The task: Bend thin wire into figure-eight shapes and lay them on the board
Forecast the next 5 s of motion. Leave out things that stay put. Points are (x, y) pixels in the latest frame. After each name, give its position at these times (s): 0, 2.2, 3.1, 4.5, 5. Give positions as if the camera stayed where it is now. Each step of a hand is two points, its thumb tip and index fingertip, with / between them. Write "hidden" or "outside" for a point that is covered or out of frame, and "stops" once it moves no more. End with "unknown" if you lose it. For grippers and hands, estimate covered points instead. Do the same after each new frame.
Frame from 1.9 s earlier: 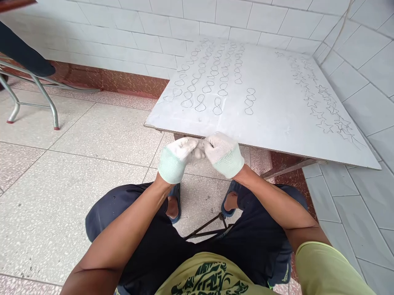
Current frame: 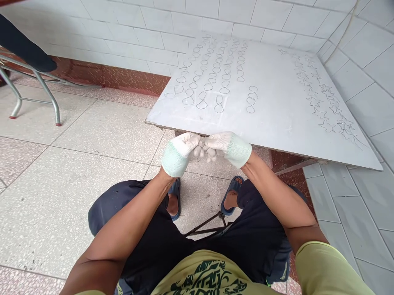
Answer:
thin metal wire: (203, 139) (210, 148) (210, 140) (208, 141) (206, 146)
left hand: (204, 134)/(197, 153) (215, 155)/(200, 162) (209, 145)/(197, 154) unknown
right hand: (195, 142)/(210, 154) (209, 147)/(212, 155) (210, 135)/(215, 141) (213, 134)/(212, 141) (209, 141)/(209, 149)

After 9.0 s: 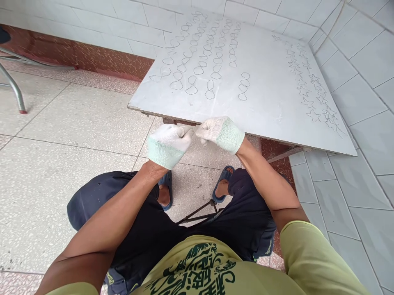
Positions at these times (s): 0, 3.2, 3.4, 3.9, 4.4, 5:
left hand: (188, 130)/(185, 146) (191, 142)/(187, 146) (180, 120)/(180, 126) (184, 127)/(184, 138) (186, 130)/(188, 141) (187, 130)/(187, 141)

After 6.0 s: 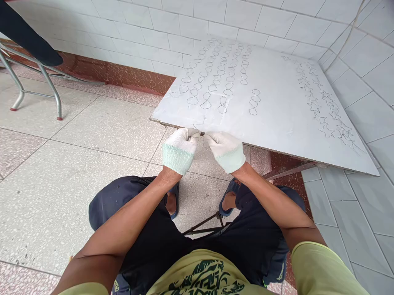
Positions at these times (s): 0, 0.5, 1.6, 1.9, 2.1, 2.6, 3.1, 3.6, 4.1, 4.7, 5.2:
thin metal wire: (201, 126) (196, 124) (203, 125) (200, 127) (198, 130) (198, 131) (199, 124) (193, 125) (193, 125) (201, 130) (196, 128)
left hand: (198, 135)/(197, 143) (193, 132)/(195, 137) (200, 137)/(202, 136) (198, 138)/(199, 142) (198, 138)/(201, 143) (195, 135)/(200, 142) (195, 135)/(198, 134) (194, 132)/(195, 137) (194, 133)/(197, 140) (193, 133)/(195, 123) (202, 135)/(199, 138)
right hand: (204, 135)/(201, 144) (202, 134)/(203, 148) (207, 131)/(203, 140) (204, 134)/(205, 148) (204, 136)/(200, 142) (201, 137)/(195, 142) (202, 138)/(194, 136) (204, 142)/(195, 133) (205, 144)/(196, 132) (209, 135)/(197, 129) (205, 136)/(196, 131)

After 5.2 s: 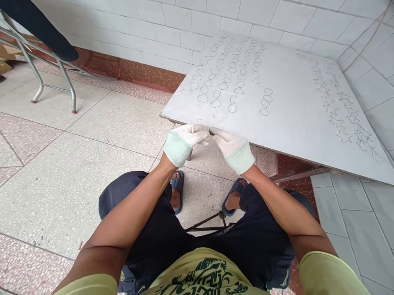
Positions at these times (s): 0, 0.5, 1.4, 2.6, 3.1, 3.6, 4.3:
thin metal wire: (205, 126) (206, 128) (207, 136) (211, 137) stops
left hand: (211, 133)/(208, 137) (212, 138)/(206, 141) (212, 136)/(204, 144) (217, 138)/(209, 144) (215, 138)/(207, 144) (208, 127)/(205, 135) (212, 130)/(205, 142)
right hand: (214, 135)/(205, 129) (215, 138)/(205, 137) unknown

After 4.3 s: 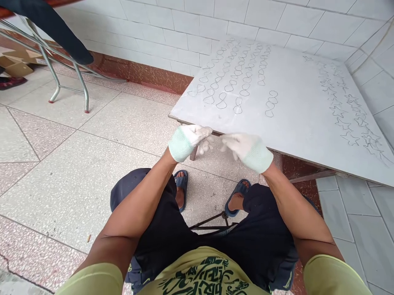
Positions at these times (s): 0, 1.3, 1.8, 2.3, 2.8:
thin metal wire: (215, 139) (207, 149) (214, 141) (211, 134) (212, 132)
left hand: (217, 130)/(210, 141) (212, 119)/(211, 139) (217, 139)/(209, 145) (217, 140)/(211, 149) unknown
right hand: (219, 139)/(216, 144) (209, 150)/(211, 158) (215, 141)/(216, 152) (217, 141)/(214, 150) (215, 143)/(212, 139)

